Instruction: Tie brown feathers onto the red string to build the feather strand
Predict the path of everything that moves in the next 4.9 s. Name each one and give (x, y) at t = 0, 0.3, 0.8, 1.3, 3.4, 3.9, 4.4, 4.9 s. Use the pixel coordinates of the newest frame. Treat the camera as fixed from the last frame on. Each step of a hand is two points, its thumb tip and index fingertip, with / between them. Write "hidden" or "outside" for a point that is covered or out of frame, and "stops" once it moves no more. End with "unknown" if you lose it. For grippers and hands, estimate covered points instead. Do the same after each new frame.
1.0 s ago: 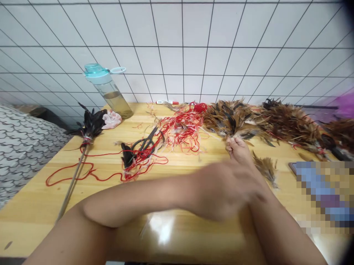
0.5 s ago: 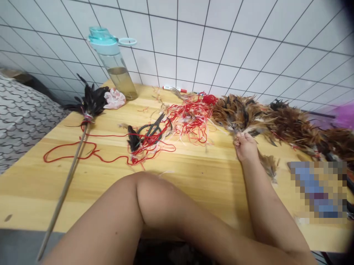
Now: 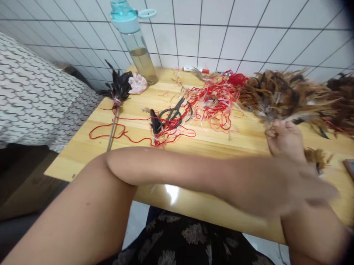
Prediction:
small bunch of brown and black feathers: (278, 107) (276, 106) (251, 100) hidden (221, 93) (219, 103) (212, 103) (227, 94)
left hand: (304, 213)/(327, 244) (178, 159)/(173, 155) (204, 131)/(203, 131) (214, 109)/(214, 111) (222, 110)/(220, 115) (227, 117)/(222, 122) unknown
right hand: (269, 122)/(281, 128) (264, 119)/(277, 129) (243, 116)/(245, 126) unknown

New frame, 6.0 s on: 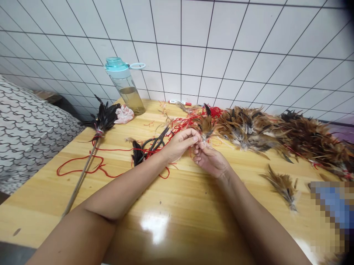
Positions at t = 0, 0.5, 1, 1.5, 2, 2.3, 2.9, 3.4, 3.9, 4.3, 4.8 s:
small bunch of brown and black feathers: (205, 125) (203, 124) (203, 124) (202, 125) (202, 126) (201, 126) (204, 126) (202, 129) (202, 129) (205, 130) (204, 135)
left hand: (200, 139)/(199, 141) (200, 144)/(204, 141) (201, 145)/(201, 145) (199, 141)/(201, 139) (200, 140)/(200, 140) (201, 142)/(200, 142) (203, 146)/(201, 143) (201, 145)/(199, 143) (197, 142)/(203, 140) (200, 144)/(204, 145) (202, 146)/(201, 144)

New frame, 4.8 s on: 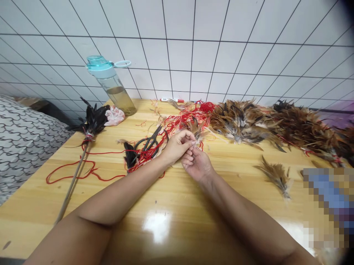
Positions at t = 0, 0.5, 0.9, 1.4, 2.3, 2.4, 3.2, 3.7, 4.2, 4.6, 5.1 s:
small bunch of brown and black feathers: (196, 131) (197, 130) (194, 129) (184, 126) (189, 132) (189, 132) (194, 131) (194, 132) (199, 135) (202, 136) (204, 136)
left hand: (195, 142)/(194, 140) (196, 144)/(194, 141) (194, 144)/(193, 142) (189, 136)/(185, 134) (192, 140)/(189, 139) (191, 139)/(188, 139) (188, 136)/(184, 136) (190, 134)/(183, 135) (192, 137)/(186, 138) (192, 137)/(188, 137) (194, 141)/(190, 140)

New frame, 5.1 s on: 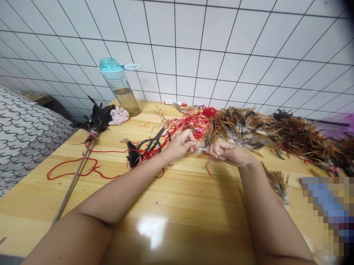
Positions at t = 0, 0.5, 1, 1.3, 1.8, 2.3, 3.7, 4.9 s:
small bunch of brown and black feathers: (206, 140) (203, 142) (196, 138) (199, 132) (205, 129) (201, 128) (271, 180) (271, 180)
left hand: (197, 144)/(193, 143) (198, 150)/(197, 149) (193, 151)/(193, 149) (193, 143)/(190, 143) (200, 145)/(195, 141) (200, 143)/(197, 141) (197, 151)/(195, 148) (211, 164)/(211, 160)
right hand: (216, 152)/(221, 156) (213, 149)/(214, 153) (206, 143)/(206, 147) (207, 140)/(209, 144) (195, 147)/(197, 145) (197, 145)/(200, 148) (324, 243)/(328, 253) (324, 233)/(329, 250)

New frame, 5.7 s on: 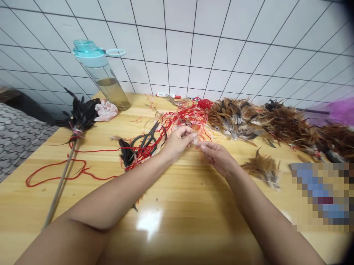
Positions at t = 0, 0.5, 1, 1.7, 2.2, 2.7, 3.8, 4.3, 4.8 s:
strung bunch of brown feathers: hidden hidden (234, 120) (234, 120) hidden hidden (242, 121) (229, 125) (233, 125)
left hand: (200, 134)/(194, 137) (201, 140)/(198, 141) (205, 154)/(211, 148) (197, 138)/(199, 134) (233, 137)/(245, 130) (250, 138)/(253, 124) (218, 130)/(216, 132) (224, 133)/(216, 138) (213, 125)/(213, 127)
right hand: (200, 148)/(198, 147) (197, 146)/(198, 152) (233, 131)/(228, 135) (227, 134)/(221, 137) (211, 149)/(205, 149) (207, 154)/(204, 157) (238, 133)/(229, 138) (217, 140)/(214, 143) (227, 140)/(220, 146)

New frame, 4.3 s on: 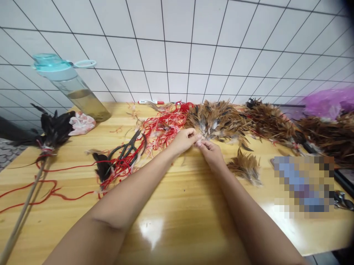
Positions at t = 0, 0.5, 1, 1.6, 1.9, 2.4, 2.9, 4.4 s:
strung bunch of brown feathers: (209, 127) (213, 126) (218, 129) (218, 130) (216, 130) (211, 133) (207, 133) (207, 132)
left hand: (203, 135)/(196, 141) (193, 128)/(193, 130) (197, 138)/(201, 137) (197, 136)/(198, 138) (196, 139)/(199, 140) (195, 142)/(196, 144) (199, 139)/(202, 137) (201, 144)/(201, 145)
right hand: (197, 143)/(196, 146) (205, 142)/(201, 148) (217, 143)/(210, 145) (215, 143)/(209, 144) (215, 143)/(209, 143) (208, 146)/(202, 145) (204, 148)/(202, 153) (206, 149)/(202, 152)

